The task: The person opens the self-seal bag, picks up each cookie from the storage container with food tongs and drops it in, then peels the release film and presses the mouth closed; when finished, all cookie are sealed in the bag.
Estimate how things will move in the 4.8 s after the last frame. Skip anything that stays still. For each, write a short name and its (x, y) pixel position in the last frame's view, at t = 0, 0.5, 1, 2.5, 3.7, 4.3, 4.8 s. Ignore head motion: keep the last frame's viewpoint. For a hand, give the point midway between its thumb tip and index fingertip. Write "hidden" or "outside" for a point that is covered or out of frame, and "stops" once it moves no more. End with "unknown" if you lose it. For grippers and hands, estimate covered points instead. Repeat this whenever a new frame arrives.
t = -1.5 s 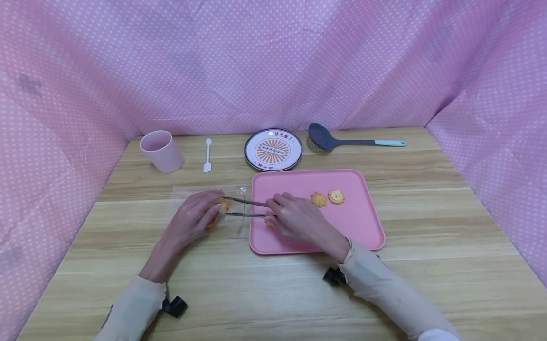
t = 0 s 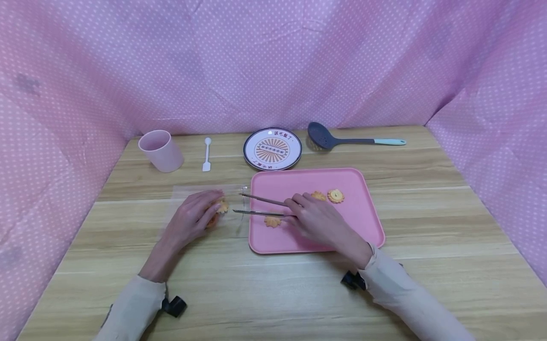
metal food tongs: (269, 207) (284, 209) (298, 215) (303, 221) (293, 212) (278, 207) (266, 207)
flower-shaped golden cookie: (273, 221) (273, 221) (273, 221) (272, 218) (262, 208) (247, 204) (236, 205)
right hand: (283, 214) (299, 216) (316, 221) (322, 227) (312, 217) (295, 212) (281, 211)

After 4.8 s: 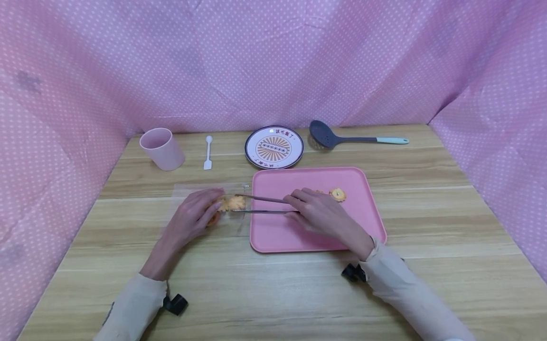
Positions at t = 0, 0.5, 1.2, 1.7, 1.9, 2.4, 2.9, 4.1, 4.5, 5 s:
metal food tongs: (268, 206) (258, 207) (249, 210) (247, 211) (250, 211) (263, 207) (279, 205) (330, 201) (340, 202) (345, 204)
flower-shaped golden cookie: (237, 204) (226, 205) (219, 211) (217, 215) stops
right hand: (283, 210) (271, 211) (262, 211) (260, 212) (264, 211) (278, 210) (296, 209) (350, 209) (362, 213) (369, 215)

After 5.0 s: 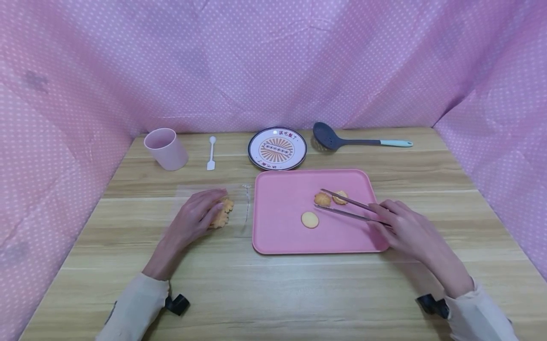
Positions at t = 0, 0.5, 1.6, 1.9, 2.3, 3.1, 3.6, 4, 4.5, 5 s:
metal food tongs: (349, 207) (350, 207) (351, 207) (348, 206) (341, 206) (319, 205) (302, 205) (291, 205) (279, 206) (270, 206)
flower-shaped golden cookie: (322, 200) (322, 199) (322, 200) (319, 199) (312, 199) (288, 199) (271, 201) (259, 202) (248, 204) (238, 204)
right hand: (373, 218) (375, 219) (377, 219) (373, 218) (367, 216) (338, 212) (321, 212) (309, 211) (295, 210) (284, 210)

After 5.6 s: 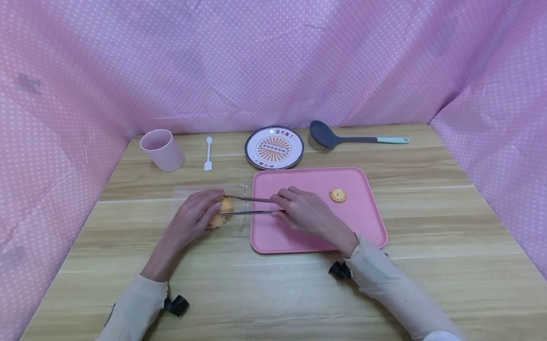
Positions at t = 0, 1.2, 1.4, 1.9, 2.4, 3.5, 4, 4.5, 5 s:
metal food tongs: (257, 207) (254, 207) (260, 207) (284, 205) (310, 207) (337, 221) (338, 222) (338, 221) (334, 218)
right hand: (269, 210) (267, 211) (273, 212) (301, 212) (330, 214) (363, 230) (363, 230) (360, 227) (360, 224)

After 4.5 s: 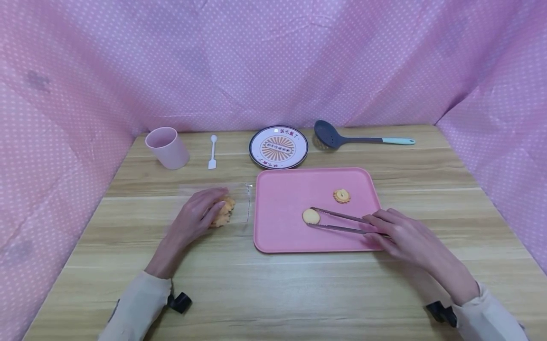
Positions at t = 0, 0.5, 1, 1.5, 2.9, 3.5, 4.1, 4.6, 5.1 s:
metal food tongs: (342, 222) (338, 219) (327, 214) (313, 210) (280, 204) (269, 206) (264, 205) (255, 204) (253, 205)
smooth round pale cookie: (311, 216) (308, 213) (295, 209) (282, 206) (247, 202) (238, 204) (233, 203) (225, 202) (222, 203)
right hand: (364, 228) (365, 225) (350, 220) (334, 213) (296, 208) (285, 210) (279, 209) (268, 209) (263, 208)

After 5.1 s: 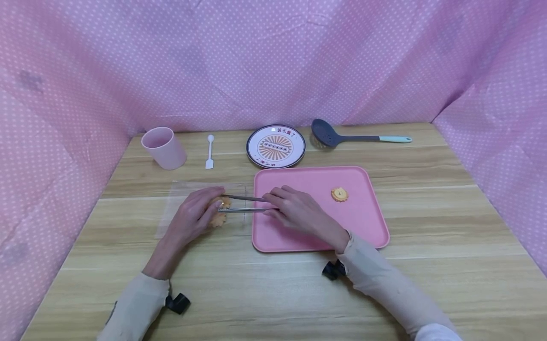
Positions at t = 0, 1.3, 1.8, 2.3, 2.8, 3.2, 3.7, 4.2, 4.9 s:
metal food tongs: (250, 205) (278, 203) (301, 201) (321, 200) (340, 200) (354, 200) (364, 204) (367, 206) (367, 207)
right hand: (261, 208) (294, 208) (318, 207) (342, 209) (364, 211) (377, 213) (388, 218) stops

